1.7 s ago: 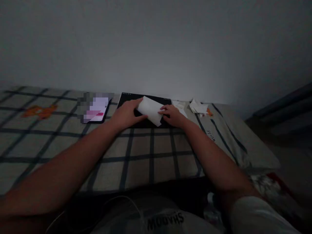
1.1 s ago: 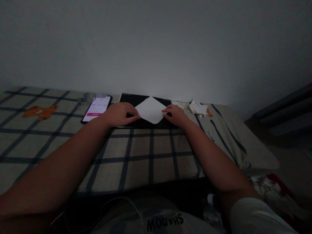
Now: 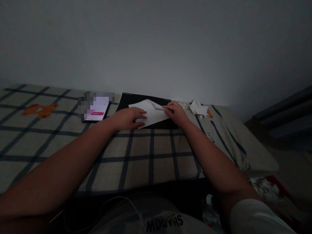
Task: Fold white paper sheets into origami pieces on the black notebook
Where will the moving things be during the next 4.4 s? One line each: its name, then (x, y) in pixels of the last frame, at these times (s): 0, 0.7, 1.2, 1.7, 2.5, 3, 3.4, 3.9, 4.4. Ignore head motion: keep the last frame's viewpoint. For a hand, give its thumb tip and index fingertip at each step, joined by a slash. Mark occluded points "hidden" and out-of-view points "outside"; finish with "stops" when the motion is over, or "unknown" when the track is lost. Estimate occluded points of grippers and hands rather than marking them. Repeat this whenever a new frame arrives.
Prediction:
left hand: (144, 124)/(147, 119) (145, 122)/(144, 119) (142, 119)/(144, 114) stops
right hand: (166, 111)/(161, 107) (162, 116)/(159, 116) (166, 111)/(160, 105) (162, 116)/(155, 113) (160, 119)/(154, 110) (161, 116)/(154, 112) stops

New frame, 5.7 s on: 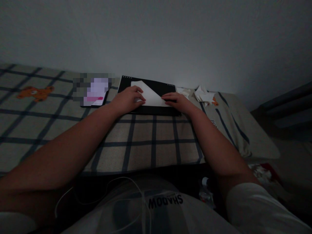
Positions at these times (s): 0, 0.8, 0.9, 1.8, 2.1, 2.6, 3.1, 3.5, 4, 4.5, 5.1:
right hand: (166, 103)/(159, 99) (170, 105)/(163, 101) (170, 106)/(163, 101) (162, 105)/(155, 103) (162, 106)/(156, 104) (162, 106)/(156, 104) (164, 106)/(158, 103) (164, 107)/(157, 104) (163, 108)/(157, 106) stops

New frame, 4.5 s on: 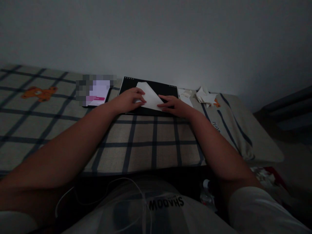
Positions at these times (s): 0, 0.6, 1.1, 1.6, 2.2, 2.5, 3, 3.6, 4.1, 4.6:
left hand: (145, 104)/(146, 104) (144, 104)/(145, 104) (145, 103)/(145, 104) (145, 103)/(145, 103) (145, 104)/(147, 104) (153, 112)/(158, 111) (159, 120)/(162, 111) (159, 120)/(162, 110) (154, 114)/(159, 111) (153, 110)/(151, 109)
right hand: (163, 110)/(157, 107) (163, 110)/(156, 108) (163, 110)/(157, 107) (163, 110)/(157, 107) (163, 109)/(156, 108) (163, 109)/(156, 108) (169, 109)/(167, 110) (171, 112)/(170, 113) (163, 106)/(156, 105) (158, 110)/(156, 106)

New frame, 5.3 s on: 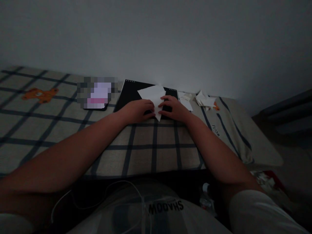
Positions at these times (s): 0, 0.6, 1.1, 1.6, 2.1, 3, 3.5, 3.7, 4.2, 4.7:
white paper sheet: (155, 98) (155, 97) (155, 103) (153, 102) (152, 103) (156, 99) (157, 101) (155, 105) (155, 107) (151, 109)
left hand: (154, 115)/(154, 112) (154, 113)/(153, 111) (150, 109)/(151, 103) (149, 110)/(151, 97) (148, 109)/(150, 99) (151, 108)/(150, 98) (144, 104)/(149, 104) (139, 100)/(144, 99) (149, 107)/(145, 97) (147, 105)/(146, 98)
right hand: (160, 113)/(159, 109) (159, 114)/(158, 109) (159, 114)/(156, 112) (159, 115)/(154, 112) (159, 115)/(154, 111) (159, 111)/(153, 107) (163, 106)/(161, 100) (160, 109)/(157, 104) (163, 108)/(159, 102) (163, 110)/(158, 108)

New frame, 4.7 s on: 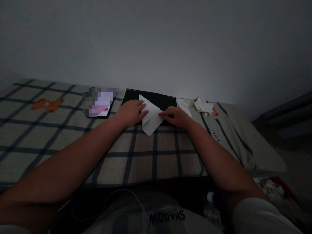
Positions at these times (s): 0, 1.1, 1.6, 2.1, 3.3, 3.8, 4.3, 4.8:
white paper sheet: (152, 116) (152, 115) (153, 110) (154, 110) (151, 115) (151, 118) (152, 123) (152, 128)
left hand: (148, 112)/(146, 106) (148, 113)/(149, 100) (149, 109)/(150, 102) (151, 110)/(149, 107) (148, 102)/(147, 104) (147, 101)/(147, 103) (152, 105)/(149, 108) (154, 106)/(153, 107)
right hand: (163, 117)/(158, 115) (163, 112)/(160, 108) (162, 111)/(162, 113) (164, 110)/(162, 112) (162, 113)/(161, 114) (162, 114)/(161, 115) (163, 105)/(160, 112) (159, 111)/(159, 113)

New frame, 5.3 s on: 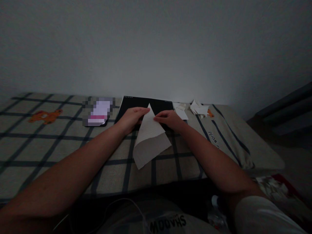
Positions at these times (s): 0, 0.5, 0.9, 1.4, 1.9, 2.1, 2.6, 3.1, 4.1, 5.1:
white paper sheet: (150, 137) (149, 136) (150, 134) (153, 134) (154, 133) (153, 133) (153, 133) (154, 129) (152, 123) (149, 124)
left hand: (151, 110)/(150, 113) (148, 108)/(147, 109) (146, 106)/(146, 108) (147, 105)/(145, 107) (145, 105)/(144, 107) (143, 104)/(143, 107) (141, 102)/(141, 104) (145, 107)/(144, 109) (145, 108)/(143, 109) (146, 111)/(144, 112)
right hand: (154, 119)/(154, 120) (153, 122)/(154, 124) (153, 122)/(154, 123) (153, 120)/(155, 122) (154, 120)/(155, 121) (154, 120)/(155, 121) (153, 121)/(154, 122) (155, 118)/(157, 119) (158, 116)/(158, 116) (159, 115)/(160, 118)

